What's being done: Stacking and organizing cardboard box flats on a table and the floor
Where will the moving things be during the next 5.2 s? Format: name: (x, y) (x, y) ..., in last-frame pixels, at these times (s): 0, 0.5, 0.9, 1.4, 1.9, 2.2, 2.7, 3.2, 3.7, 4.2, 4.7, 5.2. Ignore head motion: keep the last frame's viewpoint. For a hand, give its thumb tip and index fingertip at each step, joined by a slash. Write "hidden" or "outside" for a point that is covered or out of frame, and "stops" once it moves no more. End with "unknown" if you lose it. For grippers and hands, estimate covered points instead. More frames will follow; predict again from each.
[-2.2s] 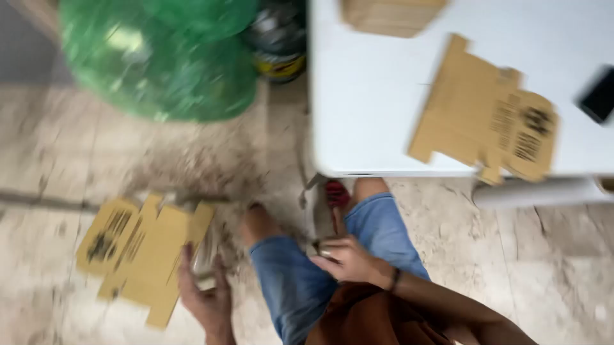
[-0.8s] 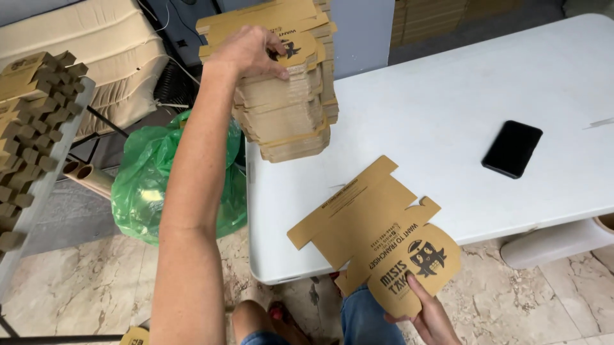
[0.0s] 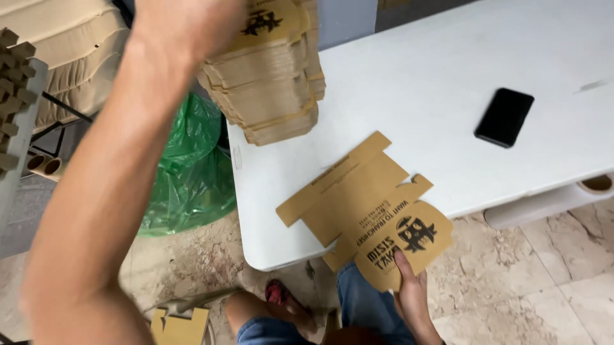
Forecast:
bundle of printed cardboard box flats: (366, 211) (358, 208) (357, 213) (369, 189) (320, 166) (324, 161) (327, 168) (327, 185) (204, 310) outside outside outside
left hand: (274, 11)/outside (398, 256)/(409, 236) (372, 194)/(346, 171) (300, 190)/(271, 157) (281, 189)/(272, 176) (290, 184)/(279, 168) (297, 190)/(287, 181) (279, 198)/(262, 180) outside/(182, 313) outside outside outside
right hand: (397, 253)/(401, 239) (431, 258)/(407, 239) (421, 243)/(388, 241) (405, 190)/(419, 171) (321, 157)/(319, 137) (338, 91)/(364, 108) (307, 106)/(311, 111) (293, 198)/(320, 172) (232, 268)/(275, 262) (263, 338)/(286, 318) (235, 324)/(264, 322) outside/(278, 326)

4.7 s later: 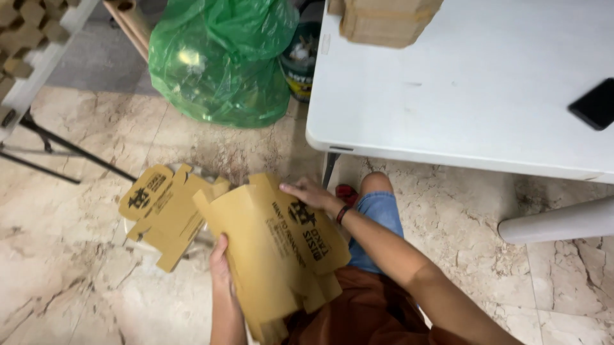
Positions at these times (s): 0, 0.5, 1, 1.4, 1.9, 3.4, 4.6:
bundle of printed cardboard box flats: (272, 251) (287, 248) (284, 246) (286, 245) (301, 249) (289, 259) (281, 260)
left hand: (225, 238)/(232, 229) (242, 254)/(242, 244) (266, 193)/(260, 223) (256, 198)/(247, 226) (225, 215)/(233, 244) (199, 241)/(213, 269) (204, 243)/(219, 268)
right hand: (280, 187)/(304, 197) (285, 207)/(317, 204) (272, 225)/(305, 219) (273, 225)/(304, 220) (322, 198)/(328, 207) (319, 248)/(301, 229) (314, 232)/(296, 231)

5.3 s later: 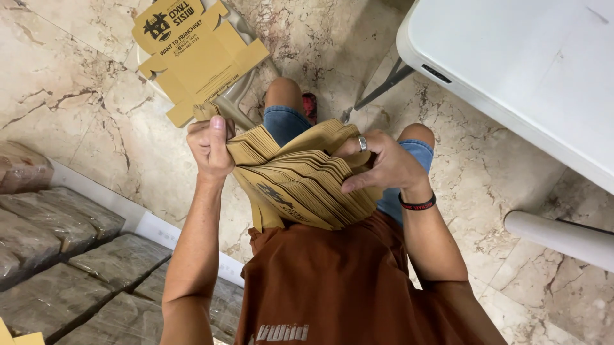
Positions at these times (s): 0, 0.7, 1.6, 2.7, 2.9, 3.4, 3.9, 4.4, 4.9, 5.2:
right hand: (332, 191)/(332, 165) (340, 153)/(330, 133) (336, 188)/(324, 149) (329, 192)/(313, 148) (332, 190)/(314, 147) (332, 186)/(313, 145) (333, 150)/(306, 143) (323, 200)/(304, 150) (325, 194)/(305, 151) (320, 151)/(304, 144)

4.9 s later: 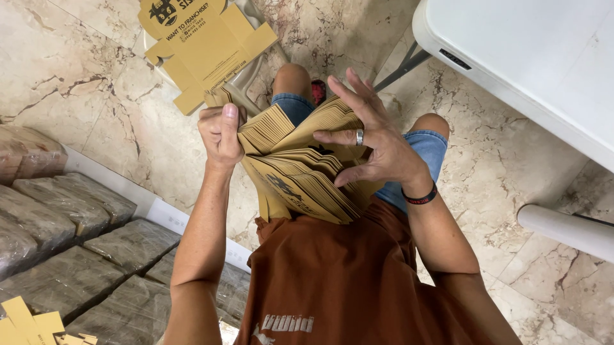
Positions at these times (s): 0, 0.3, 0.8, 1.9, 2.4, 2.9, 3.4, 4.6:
right hand: (334, 183)/(314, 138) (330, 138)/(313, 131) (324, 191)/(306, 139) (332, 146)/(301, 134) (319, 199)/(301, 140) (322, 194)/(304, 140) (319, 148)/(305, 134) (319, 192)/(299, 147)

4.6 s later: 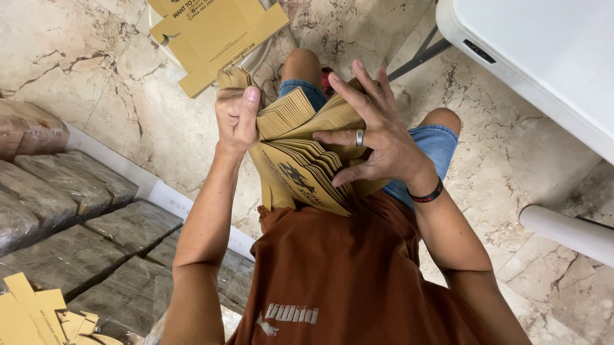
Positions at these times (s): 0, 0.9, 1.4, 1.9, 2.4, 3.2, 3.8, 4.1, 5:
bundle of printed cardboard box flats: (309, 153) (298, 144) (310, 142) (306, 154) (291, 131) outside outside outside (185, 3)
few printed cardboard box flats: hidden hidden (288, 206) outside outside stops
left hand: (252, 88)/(239, 122) (312, 68)/(286, 98) (300, 98)/(321, 55) (302, 121)/(315, 71) (259, 105)/(264, 60) outside outside outside (182, 59)/(158, 40)
right hand: (330, 183)/(311, 136) (339, 163)/(359, 140) (349, 204)/(344, 195) outside (475, 143)/(475, 144) outside outside outside outside

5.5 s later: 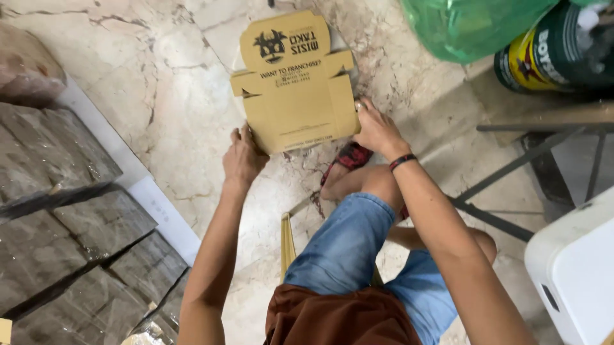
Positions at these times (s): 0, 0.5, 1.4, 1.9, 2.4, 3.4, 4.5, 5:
bundle of printed cardboard box flats: (293, 84) (294, 81) (326, 97) (326, 97) (326, 97) (326, 97) hidden hidden
left hand: (268, 161)/(246, 127) (251, 153)/(247, 132) (239, 160)/(205, 132) (500, 302)/(523, 289) outside outside outside unknown
right hand: (352, 138)/(357, 108) (365, 131)/(361, 112) (383, 134)/(379, 141) outside outside outside outside outside

